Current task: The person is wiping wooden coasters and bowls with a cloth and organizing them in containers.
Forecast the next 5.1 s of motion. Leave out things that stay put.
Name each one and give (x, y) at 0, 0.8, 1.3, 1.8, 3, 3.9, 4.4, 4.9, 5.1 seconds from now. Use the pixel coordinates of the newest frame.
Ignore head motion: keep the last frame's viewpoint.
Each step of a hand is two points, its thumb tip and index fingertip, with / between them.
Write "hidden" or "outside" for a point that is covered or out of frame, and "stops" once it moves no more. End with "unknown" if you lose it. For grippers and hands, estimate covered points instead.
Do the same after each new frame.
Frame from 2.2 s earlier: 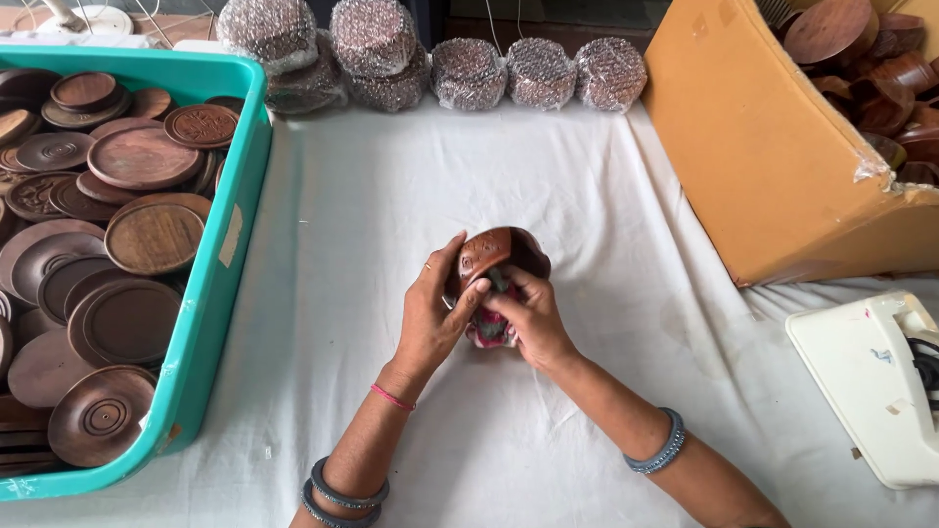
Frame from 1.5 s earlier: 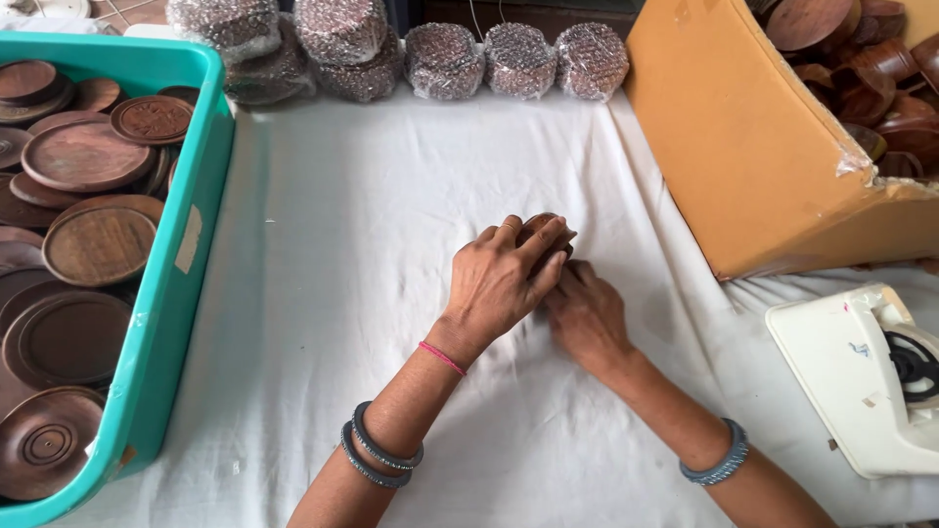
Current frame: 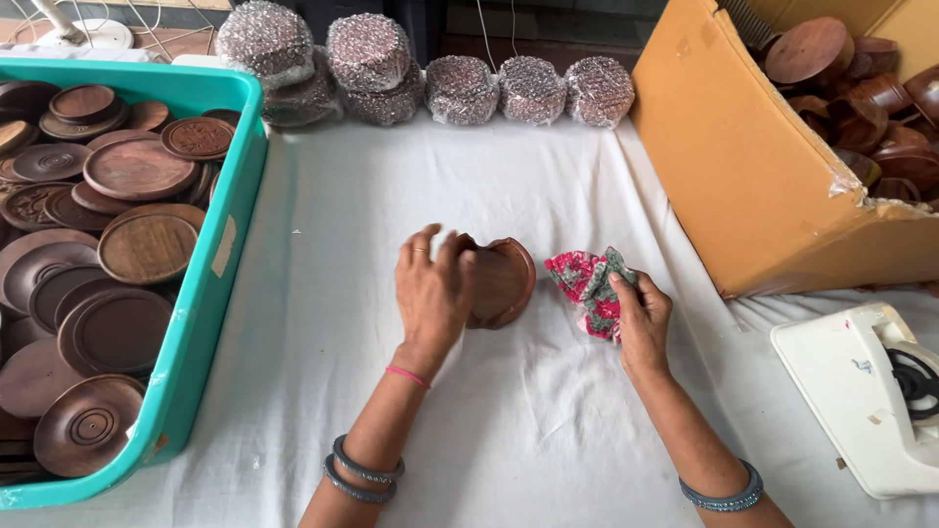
carved wooden coaster holder bowl: (493, 283) (480, 259) (475, 262) (467, 267) (485, 265) (485, 272) (492, 269) (486, 279) (504, 277)
pink and grey patterned cloth: (590, 287) (505, 246) (487, 231) (474, 230) (498, 235) (506, 277) (555, 255) (494, 245) (504, 242)
left hand: (463, 253)/(451, 236) (478, 294)/(498, 257) (467, 268)/(480, 254) (462, 266)/(473, 248) (487, 300)/(488, 271) (520, 338)/(508, 299) (507, 328)/(496, 308) (502, 328)/(498, 319) (511, 327)/(507, 313)
right hand: (615, 275)/(607, 275) (494, 297)/(479, 259) (496, 210)/(479, 196) (469, 271)/(454, 245) (516, 245)/(506, 216) (504, 288)/(498, 268) (562, 247)/(565, 229) (494, 230)/(483, 213) (507, 222)/(493, 226)

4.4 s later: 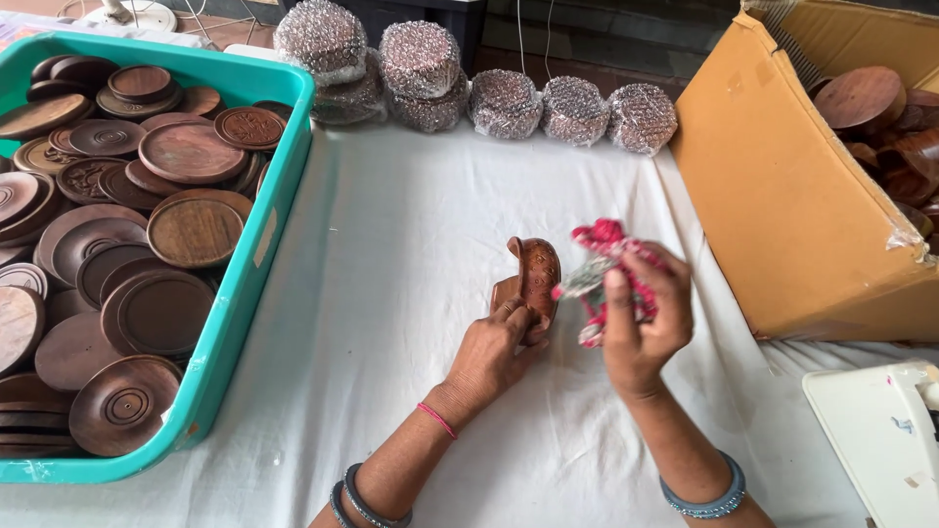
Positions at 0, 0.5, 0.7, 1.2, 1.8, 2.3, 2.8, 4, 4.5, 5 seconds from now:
carved wooden coaster holder bowl: (528, 285) (522, 294) (540, 294) (517, 303) (534, 328) (510, 309) (518, 325) (526, 302) (509, 302) (446, 275)
pink and grey patterned cloth: (605, 279) (535, 261) (541, 258) (550, 271) (556, 289) (534, 298) (533, 295) (546, 270) (519, 265) (465, 279)
left hand: (538, 345)/(528, 324) (534, 345)/(531, 336) (543, 345)/(540, 331) (531, 350)/(532, 341) (548, 343)/(529, 307) (529, 366)/(528, 322) (532, 379)/(530, 333) (525, 362)/(534, 295) (515, 359)/(517, 330) (442, 265)/(454, 272)
right hand: (613, 271)/(618, 255) (537, 247)/(526, 228) (546, 239)/(531, 241) (536, 308)/(528, 281) (583, 289)/(557, 274) (523, 334)/(514, 313) (532, 297)/(522, 282) (543, 249)/(535, 244) (515, 247)/(507, 251) (467, 288)/(455, 253)

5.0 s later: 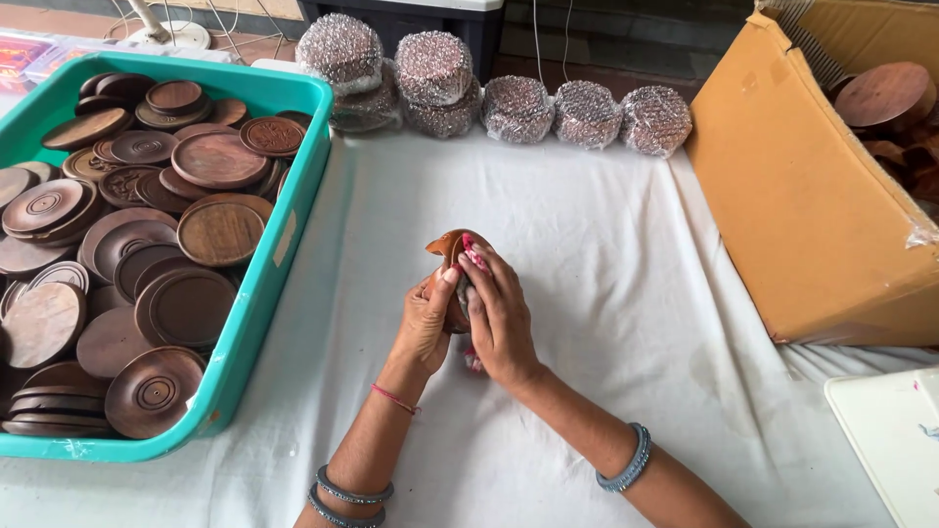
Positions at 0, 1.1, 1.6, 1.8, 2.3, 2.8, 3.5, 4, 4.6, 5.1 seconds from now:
carved wooden coaster holder bowl: (456, 276) (495, 306) (506, 282) (483, 276) (470, 285) (463, 285) (471, 282) (473, 286) (492, 290) (486, 284)
pink and grey patterned cloth: (472, 279) (498, 262) (549, 312) (533, 326) (516, 316) (486, 293) (487, 334) (494, 342) (502, 351) (497, 341)
left hand: (451, 266)/(464, 273) (516, 347)/(514, 301) (522, 319)/(494, 280) (483, 283)/(448, 259) (470, 275)/(418, 233) (450, 269)/(438, 230) (470, 273)/(473, 238) (478, 274)/(480, 241) (503, 297)/(507, 256) (494, 283)/(496, 248)
right hand: (475, 288)/(463, 254) (504, 253)/(487, 241) (548, 245)/(532, 256) (531, 258)/(521, 269) (520, 259)/(499, 264) (474, 310)/(495, 250) (491, 336)/(468, 302) (497, 298)/(485, 291) (497, 339)/(490, 338) (484, 349)/(476, 330)

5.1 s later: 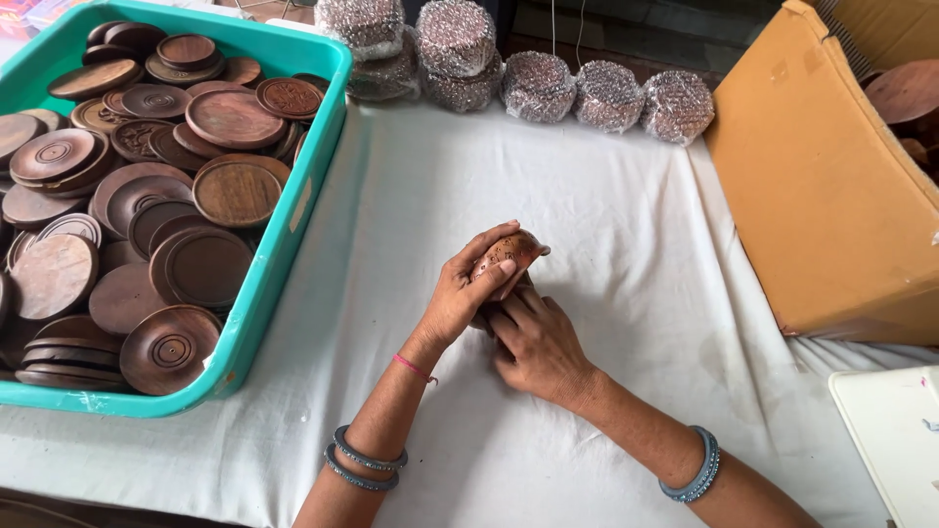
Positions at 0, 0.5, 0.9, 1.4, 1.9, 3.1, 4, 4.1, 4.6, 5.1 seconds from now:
carved wooden coaster holder bowl: (506, 267) (522, 257) (526, 251) (510, 252) (528, 255) (522, 255) (530, 259) (527, 260) (546, 261) (523, 259)
pink and grey patterned cloth: (511, 326) (507, 314) (523, 317) (544, 211) (579, 287) (542, 297) hidden hidden hidden (589, 251)
left hand: (516, 266)/(519, 230) (526, 274)/(507, 221) (527, 278)/(509, 232) (522, 275)/(498, 238) (532, 279)/(505, 236) (521, 273)/(492, 245) (536, 288)/(503, 252) (537, 287)/(506, 254) (555, 298)/(517, 251) (511, 263)/(485, 247)
right hand: (498, 333)/(492, 313) (497, 313)/(500, 291) (505, 312)/(503, 283) (548, 247)/(531, 214) (583, 287)/(579, 244) (535, 291)/(533, 257) (542, 298)/(529, 282) (550, 276)/(542, 267) (528, 298)/(527, 278) (589, 248)/(594, 218)

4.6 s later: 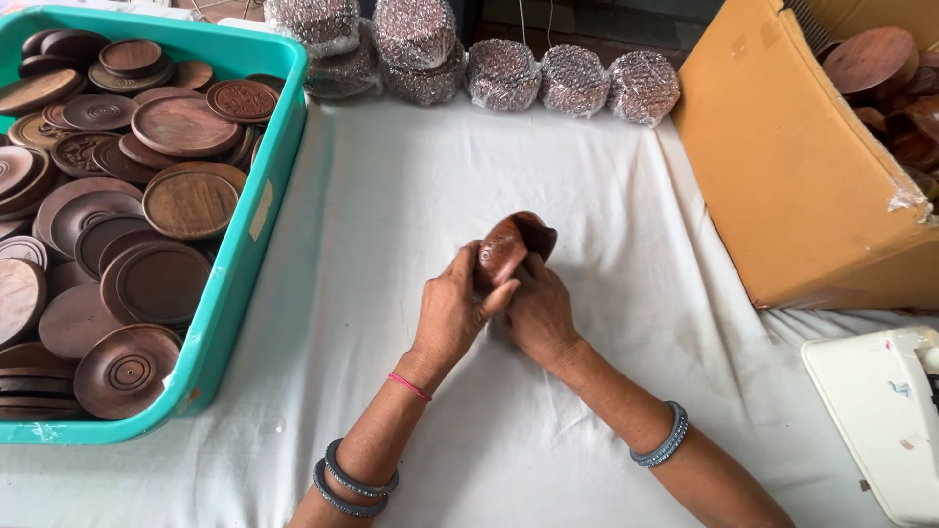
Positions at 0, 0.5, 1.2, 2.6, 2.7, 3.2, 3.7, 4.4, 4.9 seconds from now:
carved wooden coaster holder bowl: (512, 254) (490, 253) (494, 270) (501, 265) (498, 264) (489, 266) (494, 265) (488, 260) (497, 260)
pink and grey patterned cloth: hidden (553, 240) (536, 239) (552, 235) (567, 239) (527, 245) (531, 266) (518, 233) (514, 266)
left hand: (523, 289)/(484, 246) (478, 258)/(453, 245) (503, 284)/(472, 243) (502, 275)/(473, 244) (495, 269)/(471, 244) (498, 273)/(471, 247) (495, 273)/(472, 255) (495, 275)/(463, 263) (502, 283)/(471, 263)
right hand: (500, 291)/(497, 272) (553, 238)/(555, 207) (528, 237)/(534, 209) (546, 214)/(548, 205) (568, 215)/(564, 212) (515, 246)/(518, 217) (514, 253)/(518, 247) (503, 268)/(490, 242) (515, 308)/(510, 289)

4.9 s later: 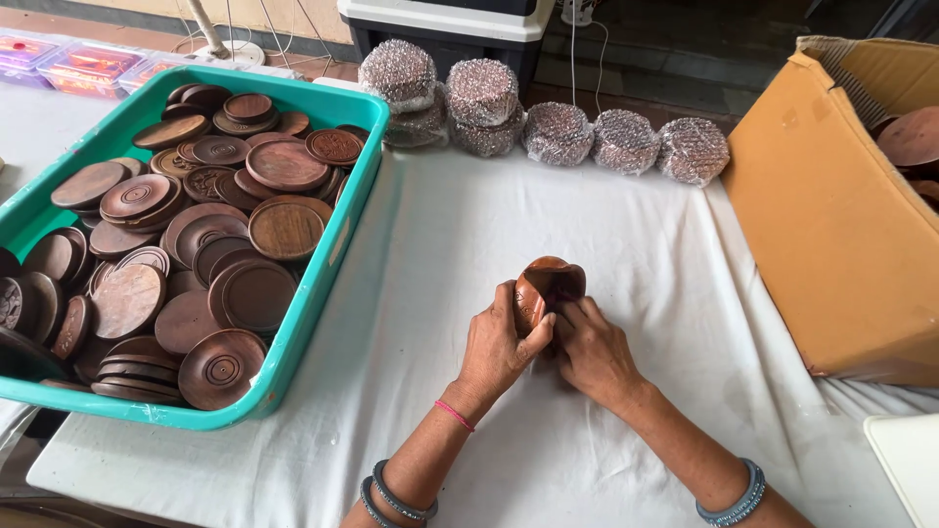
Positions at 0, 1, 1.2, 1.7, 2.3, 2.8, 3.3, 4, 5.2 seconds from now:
carved wooden coaster holder bowl: (547, 296) (539, 295) (537, 301) (526, 305) (519, 299) (528, 303) (543, 293) (532, 290) (536, 308)
pink and grey patterned cloth: (560, 304) (588, 317) (579, 283) (564, 300) hidden hidden hidden (621, 317) (578, 335)
left hand: (551, 318)/(521, 297) (532, 303)/(510, 288) (539, 302)/(518, 277) (522, 292)/(506, 257) (516, 288)/(498, 256) (534, 302)/(511, 257) (542, 309)/(515, 258) (499, 281)/(485, 263) (493, 293)/(512, 283)
right hand: (559, 345)/(556, 325) (572, 292)/(583, 294) (576, 278)/(584, 260) (561, 288)/(564, 266) (518, 305)/(516, 285) (529, 346)/(534, 317) (564, 331)/(553, 315) (622, 311)/(622, 289) (589, 324)/(582, 286)

